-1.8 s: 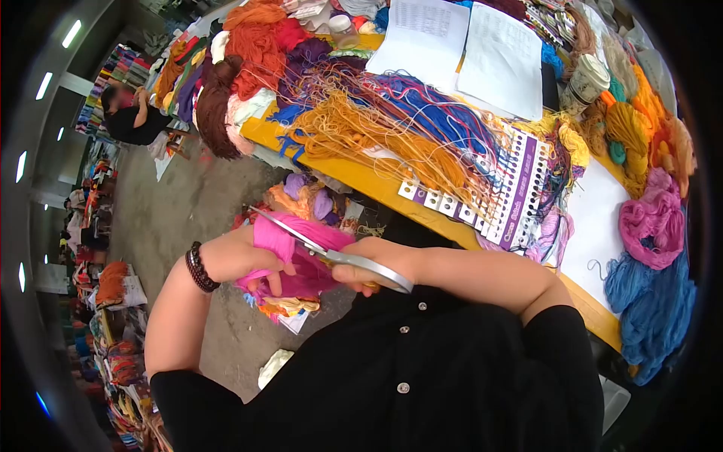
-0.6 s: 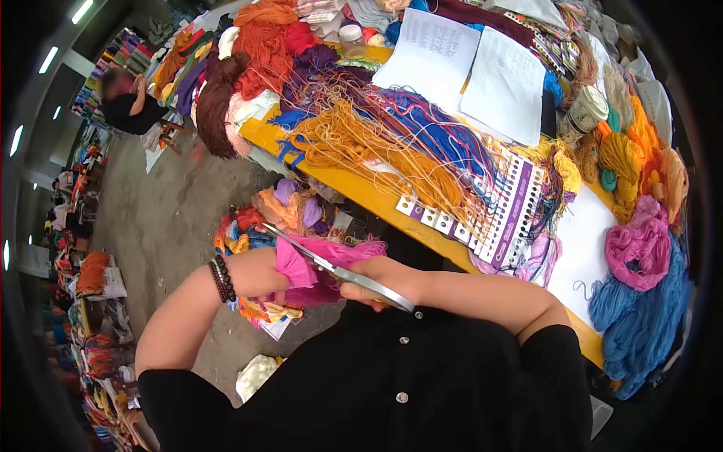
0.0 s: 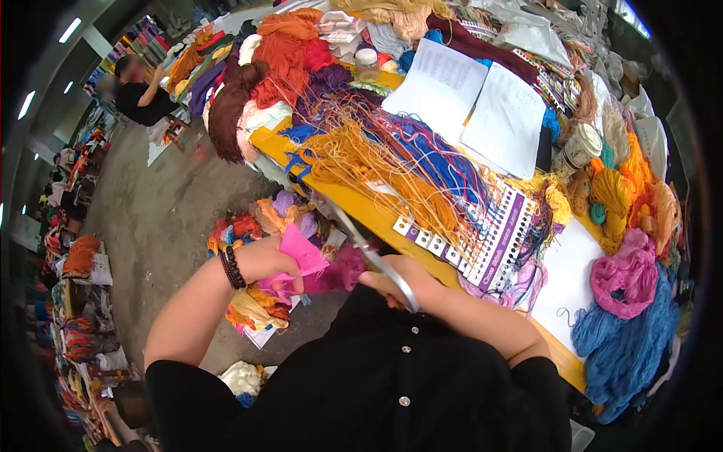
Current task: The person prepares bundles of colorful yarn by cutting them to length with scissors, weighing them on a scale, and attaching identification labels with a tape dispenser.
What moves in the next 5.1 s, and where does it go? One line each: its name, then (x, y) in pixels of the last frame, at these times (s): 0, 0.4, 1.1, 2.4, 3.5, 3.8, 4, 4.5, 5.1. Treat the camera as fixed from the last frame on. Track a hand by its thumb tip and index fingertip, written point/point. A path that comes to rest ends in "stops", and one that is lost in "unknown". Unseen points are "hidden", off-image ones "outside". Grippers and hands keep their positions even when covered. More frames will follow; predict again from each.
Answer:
scissors with yellow and grey handles: (368, 251) (575, 278) (552, 266) (564, 295) stops
thick bright pink yarn hank: (316, 266) (200, 211) (208, 237) (250, 251) (407, 284) (415, 244) (411, 248) (421, 254) (396, 273)
left hand: (300, 277)/(308, 278) (149, 166)/(162, 150) (153, 193)/(170, 171) (177, 174)/(180, 183) (366, 273)/(362, 273) (306, 231)/(307, 234) (351, 256)/(349, 264) (364, 261)/(372, 262) (272, 245)/(277, 246)
right hand: (359, 277)/(381, 290) (565, 278)/(574, 294) (543, 257)/(551, 265) (357, 330)/(357, 323) (427, 295)/(404, 273) (453, 252)/(448, 266) (457, 234)/(452, 254) (463, 234)/(456, 254) (505, 253)/(492, 274)

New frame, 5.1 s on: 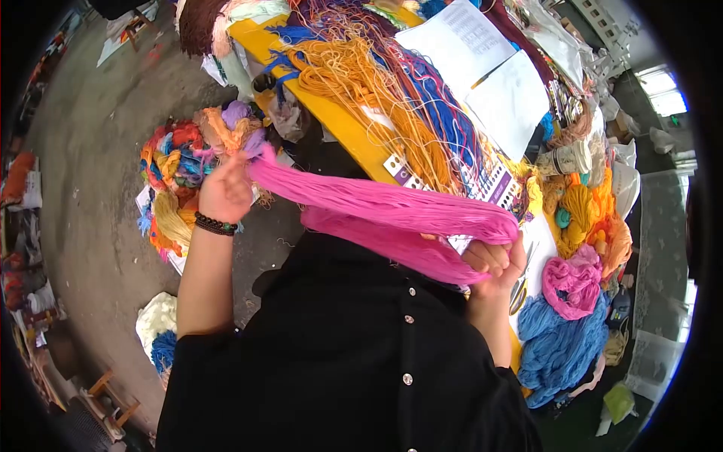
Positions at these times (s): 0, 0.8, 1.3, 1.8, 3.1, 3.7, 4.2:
thick bright pink yarn hank: (407, 220) (415, 221) (420, 233) (426, 227) (481, 53) (528, 105) (634, 394)
left hand: (232, 156)/(239, 158) (213, 181)/(211, 186) (304, 205)/(303, 209) (197, 204)/(196, 204) outside unknown
right hand: (526, 230)/(511, 248) (533, 237)/(526, 243) (540, 266)/(524, 241) (535, 265)/(516, 241) (658, 311)/(664, 253) unknown

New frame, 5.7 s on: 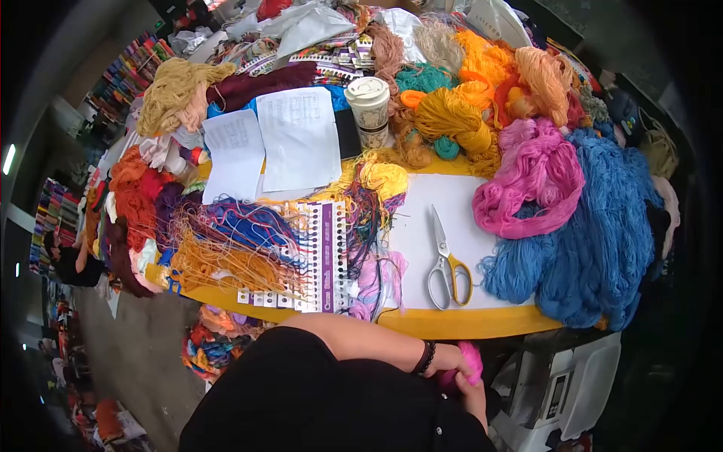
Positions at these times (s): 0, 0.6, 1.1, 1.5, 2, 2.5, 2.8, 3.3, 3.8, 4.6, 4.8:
thick bright pink yarn hank: (467, 364) (437, 404) (415, 417) (423, 410) (435, 406) (438, 401) (442, 402) (451, 412) (452, 415) (420, 392) (422, 388)
left hand: (478, 368)/(478, 373) (458, 396)/(457, 409) (432, 420)/(435, 426) (432, 423)/(436, 426) (439, 425)/(450, 417) (441, 422)/(447, 412) (446, 416)/(453, 409) (458, 431)/(466, 434) (457, 433)/(465, 432) (428, 417)/(436, 407) (432, 409)/(439, 397)
right hand: (463, 370)/(460, 357) (428, 407)/(440, 390) (409, 424)/(415, 408) (408, 421)/(414, 409) (433, 424)/(437, 413) (440, 419)/(442, 409) (443, 421)/(446, 411) (456, 431)/(453, 420) (455, 433)/(454, 421) (432, 411)/(433, 403) (435, 408)/(436, 399)

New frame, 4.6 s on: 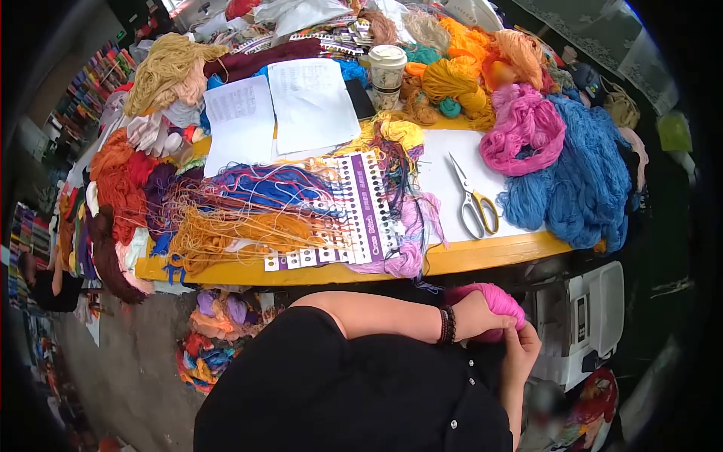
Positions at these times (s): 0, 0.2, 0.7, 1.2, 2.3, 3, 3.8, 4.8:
thick bright pink yarn hank: (495, 307) (495, 303) (497, 298) (505, 307) (545, 346) (553, 351) (469, 246) (558, 339)
thin bright pink yarn bundle: hidden hidden hidden hidden hidden hidden (539, 417) outside
left hand: (514, 324)/(514, 316) (514, 315)/(513, 306) (517, 309)/(515, 306) (525, 322)/(524, 323) (550, 342)/(554, 342) (559, 325)/(561, 332) (478, 134)/(474, 132) (578, 295)/(581, 305)
right hand: (510, 322)/(507, 317) (513, 318)/(509, 311) (520, 316)/(517, 307) (520, 326)/(517, 320) (556, 355)/(553, 346) (580, 359)/(574, 360) outside unknown

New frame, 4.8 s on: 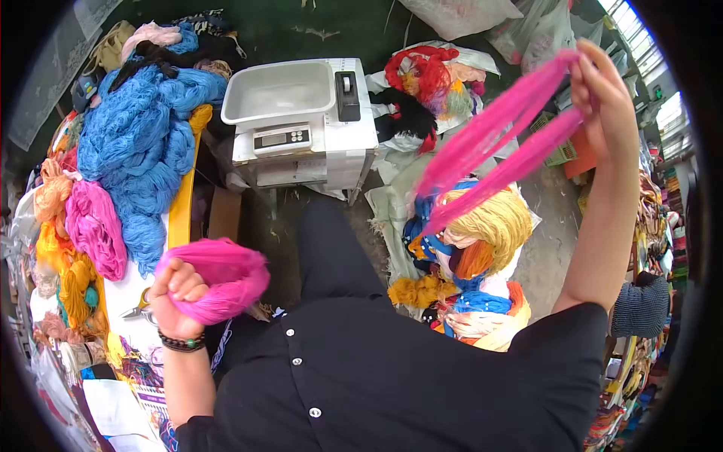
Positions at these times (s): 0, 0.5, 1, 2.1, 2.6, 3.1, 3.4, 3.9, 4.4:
thick bright pink yarn hank: (220, 279) (221, 283) (222, 286) (256, 285) (262, 285) (262, 286) (261, 283) (310, 196) (311, 185)
thin bright pink yarn bundle: (503, 136) (372, 84) (268, 68) (283, 102) stops
black tape dispenser: (347, 96) (347, 96) (347, 96) (347, 96) (347, 96) (347, 96) (352, 102) (357, 104) (392, 119)

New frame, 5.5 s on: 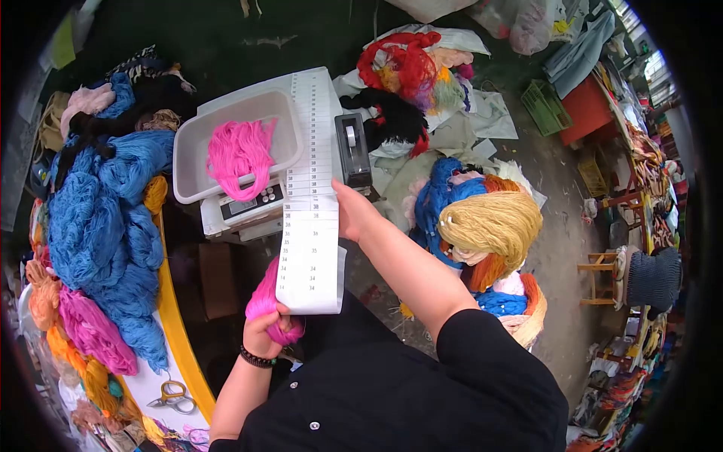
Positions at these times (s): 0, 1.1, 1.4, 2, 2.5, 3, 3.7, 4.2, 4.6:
thick bright pink yarn hank: (269, 301) (289, 301) (291, 295) (299, 271) (301, 258) (306, 248) (299, 253) (222, 342) (217, 409)
black tape dispenser: (352, 150) (352, 150) (352, 150) (350, 150) (351, 145) (358, 131) (318, 132) (314, 141) (314, 141)
white numbered label strip: (312, 203) (327, 200) (332, 191) (320, 165) (318, 161) (322, 152) (329, 182) stops
left hand: (274, 312)/(284, 305) (309, 318)/(318, 311) (312, 308)/(321, 299) (317, 252)/(323, 240) (314, 228)/(317, 218) (320, 220)/(324, 210) (313, 228)/(318, 217) (184, 360)/(191, 330) (205, 409)/(195, 374)
right hand: (335, 172)/(305, 187) (322, 150)/(325, 145) (328, 142)/(328, 124) (355, 120)/(369, 99) (341, 176)/(374, 144) (357, 163)/(377, 137) (322, 164)/(346, 129) (290, 291)/(283, 278) (249, 409)/(236, 386)

